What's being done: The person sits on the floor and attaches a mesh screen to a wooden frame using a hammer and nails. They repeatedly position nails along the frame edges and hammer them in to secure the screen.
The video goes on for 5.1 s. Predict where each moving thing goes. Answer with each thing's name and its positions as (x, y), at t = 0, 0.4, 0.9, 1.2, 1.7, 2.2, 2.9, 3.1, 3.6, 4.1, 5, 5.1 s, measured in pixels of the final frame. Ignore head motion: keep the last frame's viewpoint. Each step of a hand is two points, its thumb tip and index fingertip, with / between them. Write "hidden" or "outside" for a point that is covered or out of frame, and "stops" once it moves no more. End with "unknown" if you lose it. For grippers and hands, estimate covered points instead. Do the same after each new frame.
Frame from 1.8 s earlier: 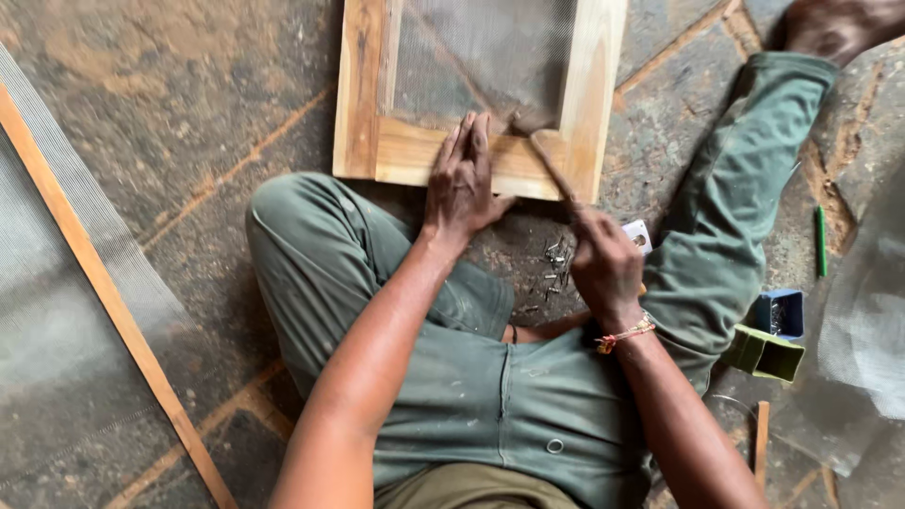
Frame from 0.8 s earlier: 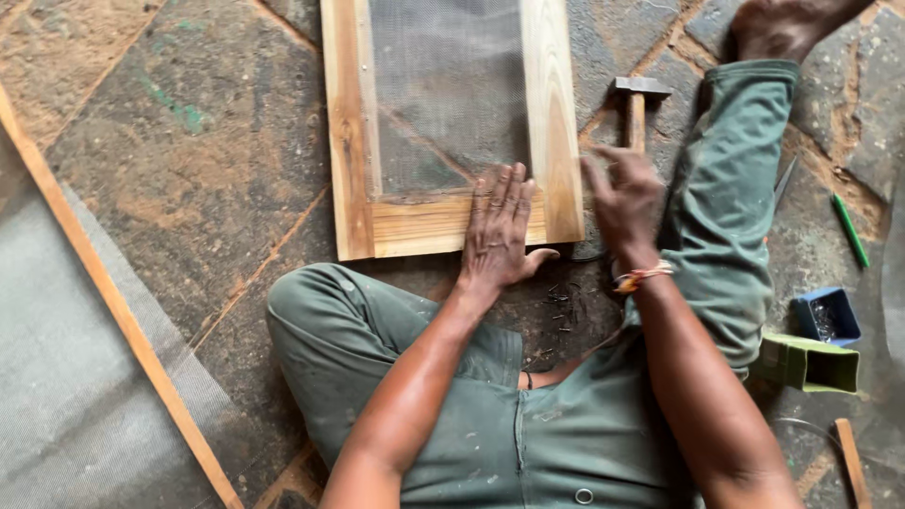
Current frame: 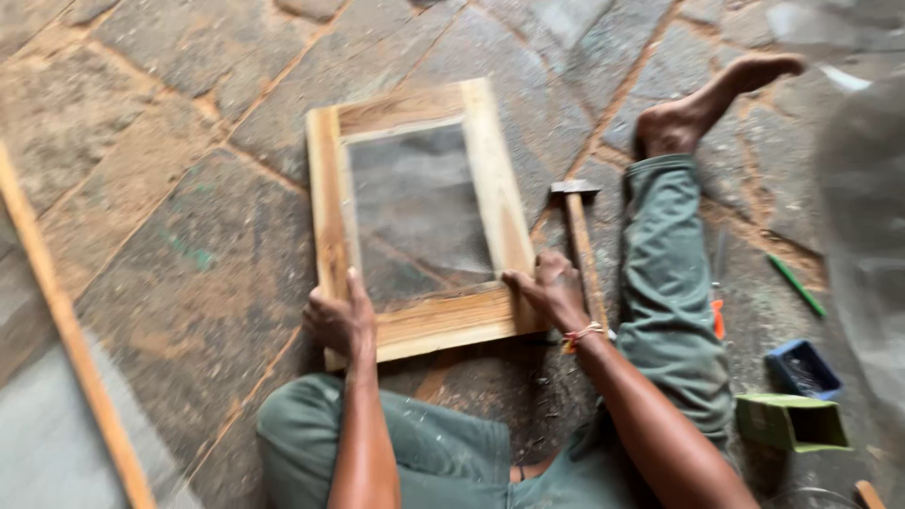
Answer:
wooden frame with mesh screen: (420, 215) (445, 221) (407, 220) (377, 293) stops
left hand: (355, 271)/(323, 292) (339, 228)/(318, 232) (463, 349)/(404, 305) (426, 331)/(409, 297) (431, 327)/(409, 297) (459, 331)/(441, 304) (490, 349)/(484, 341) (492, 345)/(486, 339) (494, 347)/(488, 339) (493, 351)/(488, 340) (361, 318)/(358, 317) (369, 316)/(366, 315)
right hand: (506, 276)/(536, 275) (487, 334)/(511, 331) (476, 305)/(478, 286) (444, 334)/(426, 284) (450, 324)/(432, 283) (480, 299)/(456, 278) (544, 340)/(540, 337) (525, 353)/(533, 343) (528, 350)/(535, 348) (523, 341)/(535, 347) (406, 387)/(394, 319) (412, 384)/(400, 319)

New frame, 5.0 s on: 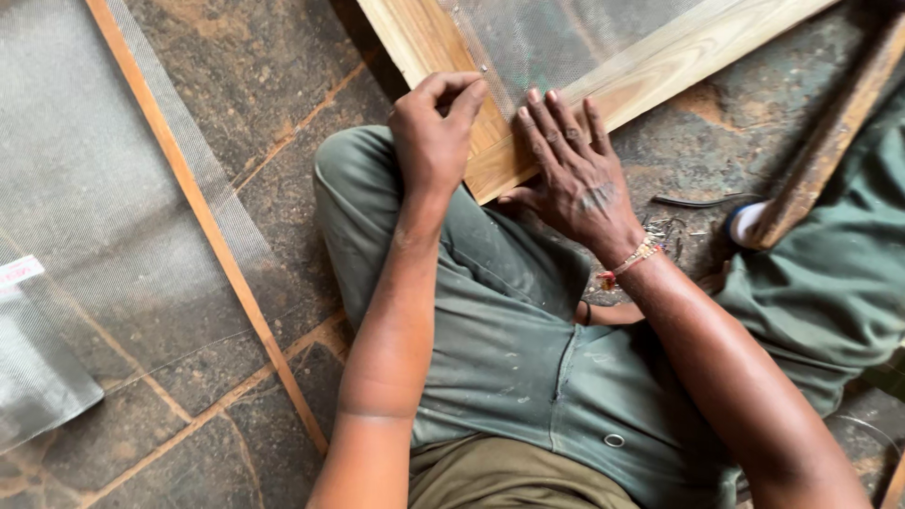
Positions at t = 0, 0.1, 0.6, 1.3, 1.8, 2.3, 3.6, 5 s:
hammer with wooden handle: (834, 134) (834, 134) (834, 134) (834, 134) (834, 134) (834, 134) (620, 188) (649, 184)
small metal nail: (484, 72) (488, 71) (527, 99) (532, 104) (527, 115) (524, 110) (525, 104) (551, 106)
left hand: (482, 81)/(477, 77) (491, 83)/(485, 80) (519, 99)/(519, 93) (524, 104)/(516, 106) (515, 110)/(513, 109) (515, 107)/(517, 106) (511, 104)/(515, 100) (542, 72)/outside
right hand: (498, 198)/(523, 104) (504, 198)/(529, 107) (509, 196)/(535, 110) (514, 198)/(539, 111) (511, 199)/(541, 112) (735, 124)/(815, 81) (614, 211)/(611, 162) (644, 219)/(663, 173)

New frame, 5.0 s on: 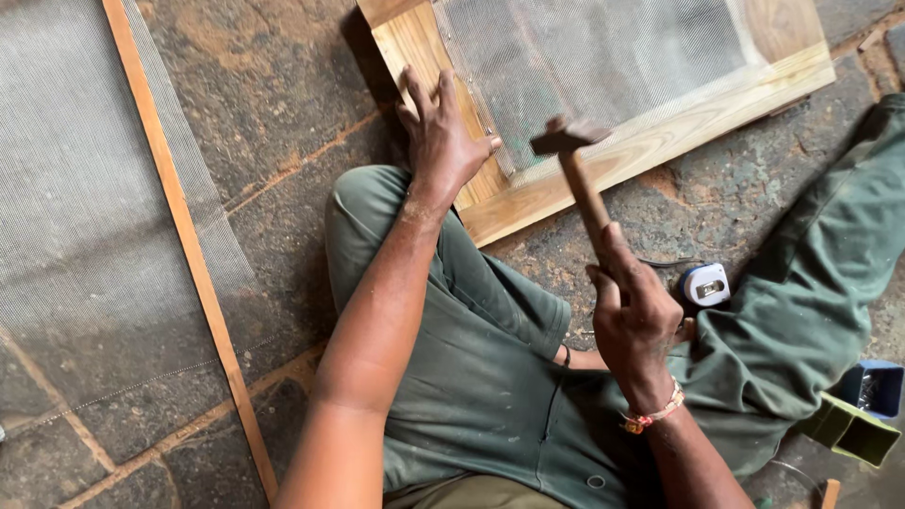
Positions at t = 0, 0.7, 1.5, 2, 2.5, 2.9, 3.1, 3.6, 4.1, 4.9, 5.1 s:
wooden frame with mesh screen: (594, 64) (594, 64) (594, 64) (594, 64) (594, 64) (594, 64) (594, 64) (594, 64) (609, 36) (659, 42) (650, 33)
hammer with wooden handle: (601, 233) (594, 217) (593, 228) (603, 204) (599, 182) (598, 209) (587, 224) (596, 229) (594, 312) (591, 301) (591, 301)
left hand: (499, 140)/(438, 64) (496, 132)/(435, 60) (501, 128)/(437, 58) (503, 127)/(432, 60) (499, 127)/(433, 56) (498, 125)/(433, 58) (501, 125)/(431, 55) (494, 131)/(436, 65) (495, 131)/(425, 61) (499, 73)/outside (577, 141)/(569, 63)
right hand: (595, 266)/(612, 225) (586, 252)/(597, 212) (582, 256)/(592, 214) (612, 231)/(602, 184) (607, 205)/(595, 158) (605, 236)/(598, 189) (600, 251)/(589, 211) (593, 245)/(595, 217) (599, 333)/(597, 308) (729, 177)/(780, 179) (744, 168)/(795, 161)

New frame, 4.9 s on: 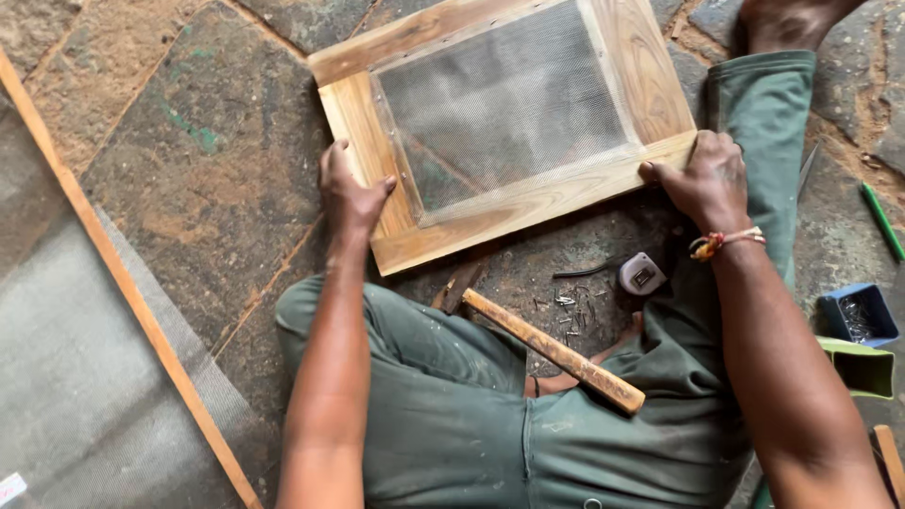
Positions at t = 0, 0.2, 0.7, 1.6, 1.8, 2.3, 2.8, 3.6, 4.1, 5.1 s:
wooden frame with mesh screen: (502, 113) (511, 94) (504, 150) stops
left hand: (399, 180)/(352, 140) (480, 207)/(441, 157) (475, 236)/(477, 200) (514, 275)/(506, 276) (528, 278)/(533, 279) (542, 295)/(544, 297) (550, 296)/(547, 302) (484, 241)/(491, 243) (445, 205)/(438, 205) (443, 204)/(440, 205)
right hand: (646, 170)/(695, 153) (651, 160)/(695, 137) (524, 224)/(509, 183) (525, 204)/(512, 178) (524, 199)/(510, 178) (522, 207)/(509, 188) (517, 214)/(508, 191) (515, 222)/(510, 197) (516, 224)/(509, 200) (504, 241)/(511, 199)

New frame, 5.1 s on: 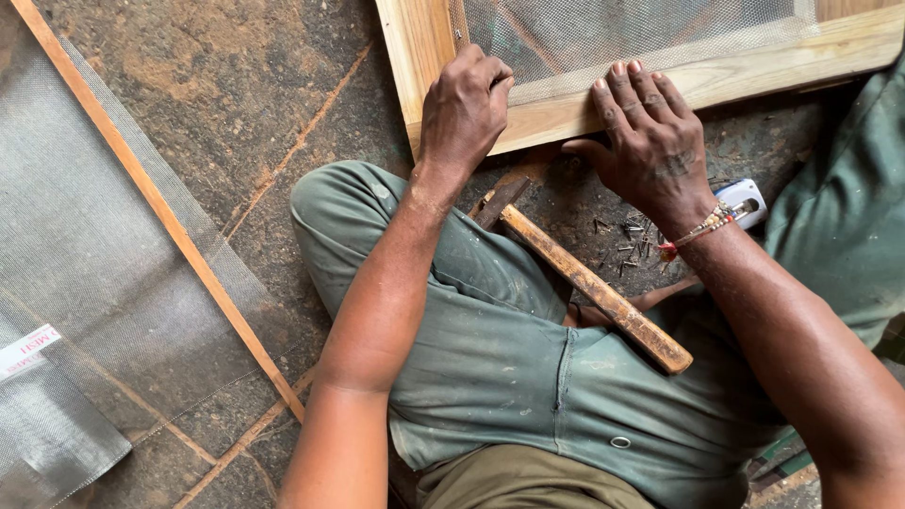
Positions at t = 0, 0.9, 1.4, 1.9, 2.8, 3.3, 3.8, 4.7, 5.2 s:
hammer with wooden handle: (587, 281) (587, 281) (580, 268) (618, 201) (590, 158) (585, 178) (564, 165) (584, 152) (585, 116)
left hand: (508, 78)/(504, 78) (508, 81)/(503, 84) (507, 78)/(502, 78) (509, 75)/(506, 74) (516, 73)/(509, 80) (413, 25)/(364, 17) (438, 18)/(369, 9) (440, 9)/outside (441, 9)/outside
right hand: (578, 144)/(604, 85) (537, 118)/(538, 101) (532, 247)/(558, 209) (605, 222)/(624, 162) (589, 189)/(594, 135) (579, 188)/(594, 136) (573, 180)/(571, 131) (593, 168)/(581, 110) (598, 125)/(586, 85)

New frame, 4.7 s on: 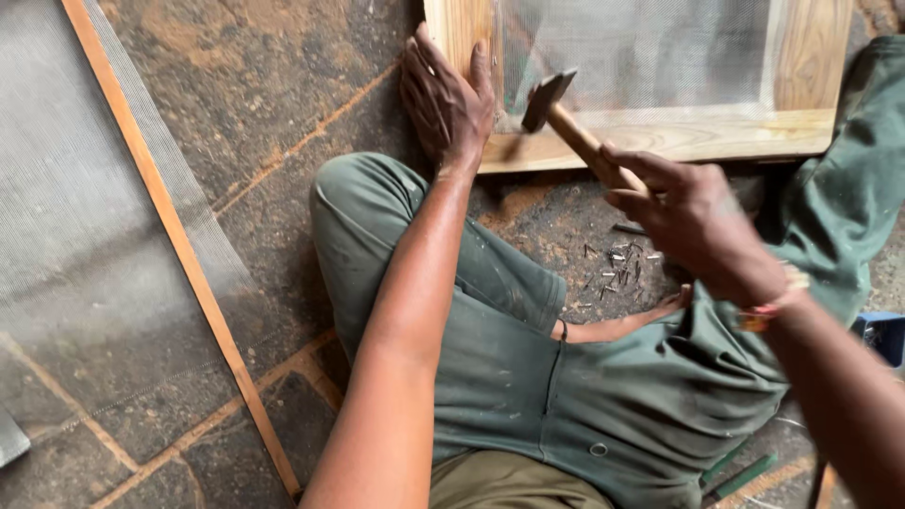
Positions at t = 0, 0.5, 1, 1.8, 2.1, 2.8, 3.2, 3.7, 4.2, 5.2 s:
hammer with wooden handle: (625, 181) (643, 147) (643, 149) (621, 185) (616, 231) (589, 301) stops
small metal nail: hidden hidden hidden hidden hidden hidden hidden (645, 200) (567, 97) (581, 105)
left hand: (477, 47)/(415, 22) (480, 47)/(413, 22) (482, 47)/(415, 25) (483, 48)/(420, 26) (483, 44)/(417, 27) (498, 29)/(426, 4) (517, 29)/outside (642, 200)/(652, 196) (557, 97)/(557, 95) (581, 107)/(571, 112)
right hand: (616, 199)/(609, 151) (637, 161)/(622, 130) (631, 163)/(633, 111) (609, 202)/(620, 162) (603, 246)/(608, 198) (653, 239)/(655, 230) (649, 240)/(652, 231) (654, 207)/(647, 204) (574, 185)/(620, 108) (588, 174)/(625, 114)

